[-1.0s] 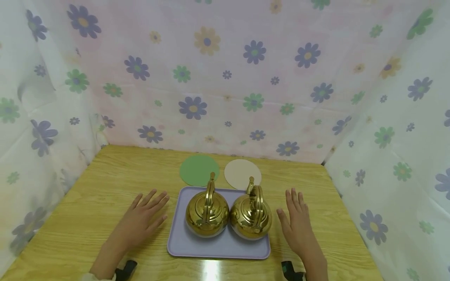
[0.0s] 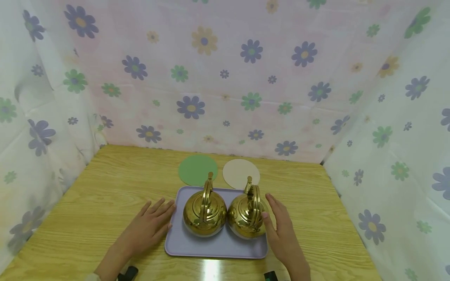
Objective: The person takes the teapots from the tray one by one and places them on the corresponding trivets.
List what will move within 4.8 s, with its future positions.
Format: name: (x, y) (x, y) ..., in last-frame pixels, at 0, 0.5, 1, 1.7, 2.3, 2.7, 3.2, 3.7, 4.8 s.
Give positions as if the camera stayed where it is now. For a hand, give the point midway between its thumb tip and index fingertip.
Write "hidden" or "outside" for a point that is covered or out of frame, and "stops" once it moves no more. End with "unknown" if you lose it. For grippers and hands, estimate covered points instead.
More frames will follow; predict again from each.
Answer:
right hand: (259, 202) (252, 202) (250, 202) (248, 202) (248, 202) (248, 202) (249, 201) (250, 201) (250, 195)

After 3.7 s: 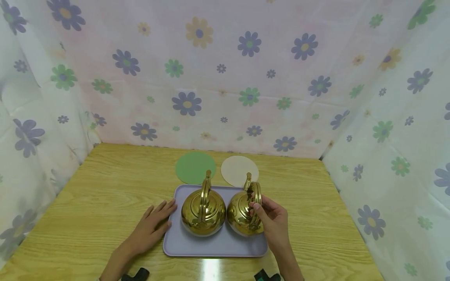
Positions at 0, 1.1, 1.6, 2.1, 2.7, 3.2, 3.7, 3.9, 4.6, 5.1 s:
gold metal teapot: (246, 213) (248, 206) (248, 204) (248, 201) (248, 199) (247, 199) (246, 198) (246, 197) (248, 193) (248, 190)
right hand: (249, 200) (249, 193) (249, 191) (249, 188) (248, 186) (247, 184) (246, 183) (246, 183) (250, 179) (248, 176)

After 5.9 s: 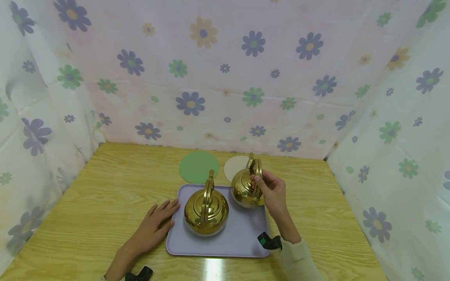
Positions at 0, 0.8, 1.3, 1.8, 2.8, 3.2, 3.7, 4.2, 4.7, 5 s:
gold metal teapot: (249, 187) (248, 185) (247, 182) (248, 182) (246, 177) (246, 173) (247, 169) stops
right hand: (250, 174) (249, 170) (249, 168) (248, 167) (246, 161) (248, 158) (247, 153) (246, 149) stops

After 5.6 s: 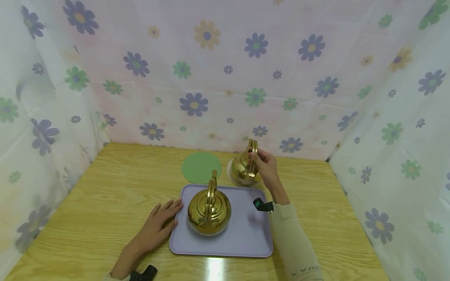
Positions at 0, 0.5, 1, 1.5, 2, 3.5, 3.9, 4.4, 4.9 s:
right hand: (246, 151) (251, 153) (260, 157) (248, 169) (225, 185) (204, 193) (203, 191) (202, 191) (200, 195)

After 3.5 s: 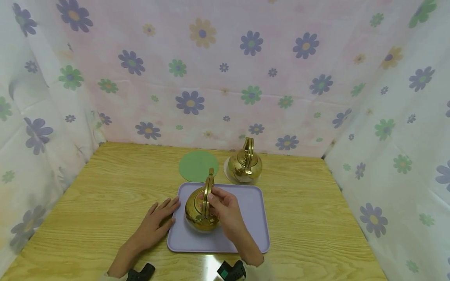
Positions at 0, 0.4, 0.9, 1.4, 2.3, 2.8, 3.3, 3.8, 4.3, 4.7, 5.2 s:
gold metal teapot: (205, 208) (206, 208) (205, 208) (206, 209) (203, 208) (201, 206) (202, 203) (203, 200) (204, 196) (205, 194) (205, 193)
right hand: (201, 191) (200, 188) (200, 188) (197, 192) (196, 192) (194, 189) (195, 187) (196, 184) (197, 181) (198, 177) (197, 175)

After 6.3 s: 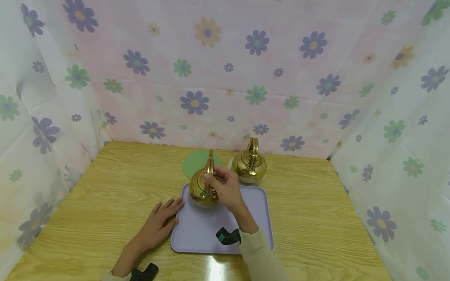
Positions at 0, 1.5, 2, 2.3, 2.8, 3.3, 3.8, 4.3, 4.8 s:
gold metal teapot: (207, 187) (205, 181) (203, 179) (203, 179) (204, 177) (203, 175) (203, 172) (203, 170) (204, 167)
right hand: (200, 171) (197, 164) (195, 161) (195, 160) (196, 158) (196, 156) (196, 152) (195, 151) (196, 148)

